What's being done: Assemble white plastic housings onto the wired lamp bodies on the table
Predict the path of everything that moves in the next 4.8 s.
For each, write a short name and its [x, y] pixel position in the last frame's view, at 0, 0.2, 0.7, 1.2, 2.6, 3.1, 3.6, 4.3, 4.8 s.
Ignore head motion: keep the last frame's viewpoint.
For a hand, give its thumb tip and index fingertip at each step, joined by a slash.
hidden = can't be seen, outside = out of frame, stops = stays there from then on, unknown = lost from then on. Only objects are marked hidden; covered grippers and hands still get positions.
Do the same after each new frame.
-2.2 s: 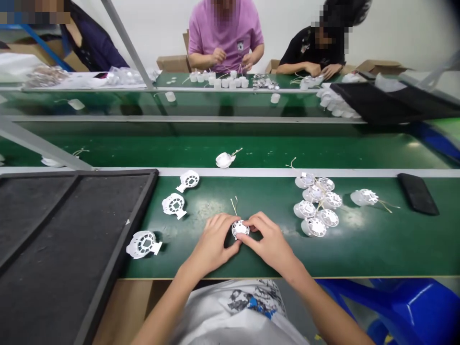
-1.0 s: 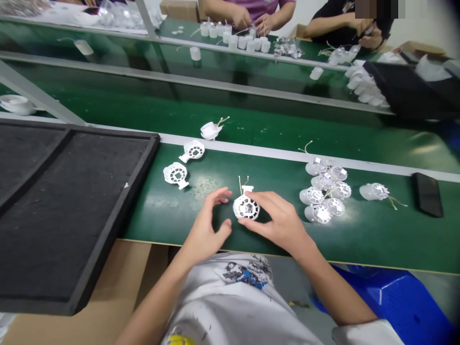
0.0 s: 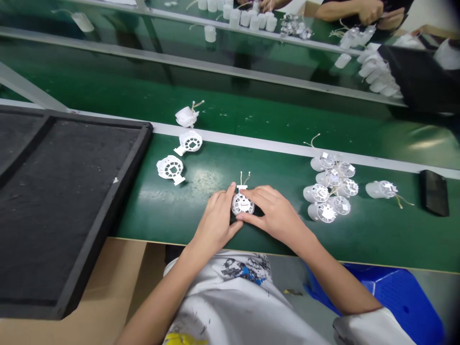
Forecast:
wired lamp body: [243, 206] [245, 205] [298, 158] [81, 50] stops
white plastic housing: [243, 203] [244, 201] [287, 155] [81, 50] stops
wired lamp body: [323, 161] [323, 161] [301, 171] [276, 182] [252, 196] [248, 202] [250, 202] [246, 198] [268, 148]
white plastic housing: [170, 168] [170, 168] [170, 168] [170, 168] [170, 168] [171, 175] [250, 196] [246, 195] [268, 147]
wired lamp body: [316, 193] [316, 193] [316, 193] [316, 193] [316, 193] [316, 193] [316, 193] [316, 193] [299, 190]
left hand: [239, 216]/[238, 182] [238, 217]/[243, 190] [272, 154]/[266, 147] [263, 202]/[269, 182] [256, 205]/[254, 190] [177, 191]/[179, 178] [241, 211]/[240, 178] [242, 211]/[242, 181] [262, 152]/[264, 141]
right hand: [239, 217]/[239, 192] [238, 215]/[239, 192] [305, 176]/[309, 159] [271, 185]/[275, 182] [254, 198]/[251, 195] [251, 207]/[251, 194] [248, 207]/[248, 186] [240, 208]/[242, 189] [290, 201]/[300, 181]

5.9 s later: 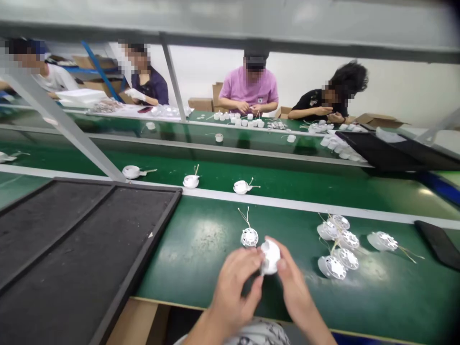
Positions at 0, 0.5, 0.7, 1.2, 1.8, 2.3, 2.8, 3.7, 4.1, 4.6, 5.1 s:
wired lamp body: [249, 238] [252, 235] [252, 236] [250, 235] [249, 235] [265, 237] [258, 174] [244, 189] stops
white plastic housing: [270, 257] [280, 240] [274, 239] [274, 233] [249, 233] [265, 234] [258, 173] [244, 189] stops
wired lamp body: [332, 267] [332, 267] [332, 267] [332, 267] [332, 267] [332, 267] [332, 267] [260, 257] [259, 260] [258, 260] [262, 260]
left hand: [255, 274]/[259, 258] [250, 239]/[253, 236] [250, 234]/[253, 234] [252, 246]/[253, 231] [246, 247]/[247, 213] [257, 233]/[258, 227] [256, 180]/[250, 173] [269, 267]/[272, 250] [268, 266]/[271, 250] [267, 264]/[270, 252] [263, 265]/[263, 246]
right hand: [276, 257]/[267, 239] [280, 250]/[282, 232] [274, 247]/[276, 232] [269, 238]/[270, 222] [245, 244]/[245, 227] [256, 247]/[260, 227] [351, 276]/[351, 258] [278, 260]/[274, 261] [277, 262]/[273, 264] [281, 263]/[277, 265] [268, 263]/[269, 253]

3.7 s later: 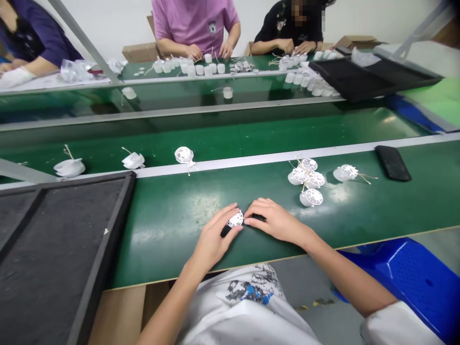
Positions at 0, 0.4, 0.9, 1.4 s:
right hand: [246, 220]/[244, 221] [248, 220]/[246, 223] [252, 219]/[250, 222] [236, 225]/[236, 216]

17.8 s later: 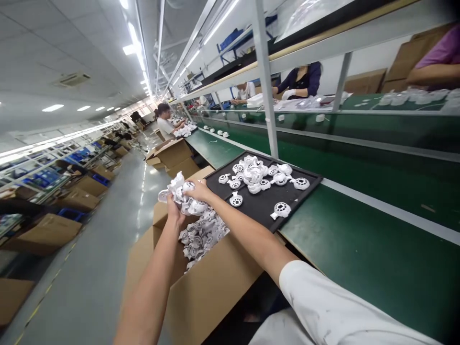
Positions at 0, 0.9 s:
bunch of white plastic housings: [183, 195] [231, 166]
right hand: [184, 193]/[188, 182] [236, 163]/[239, 156]

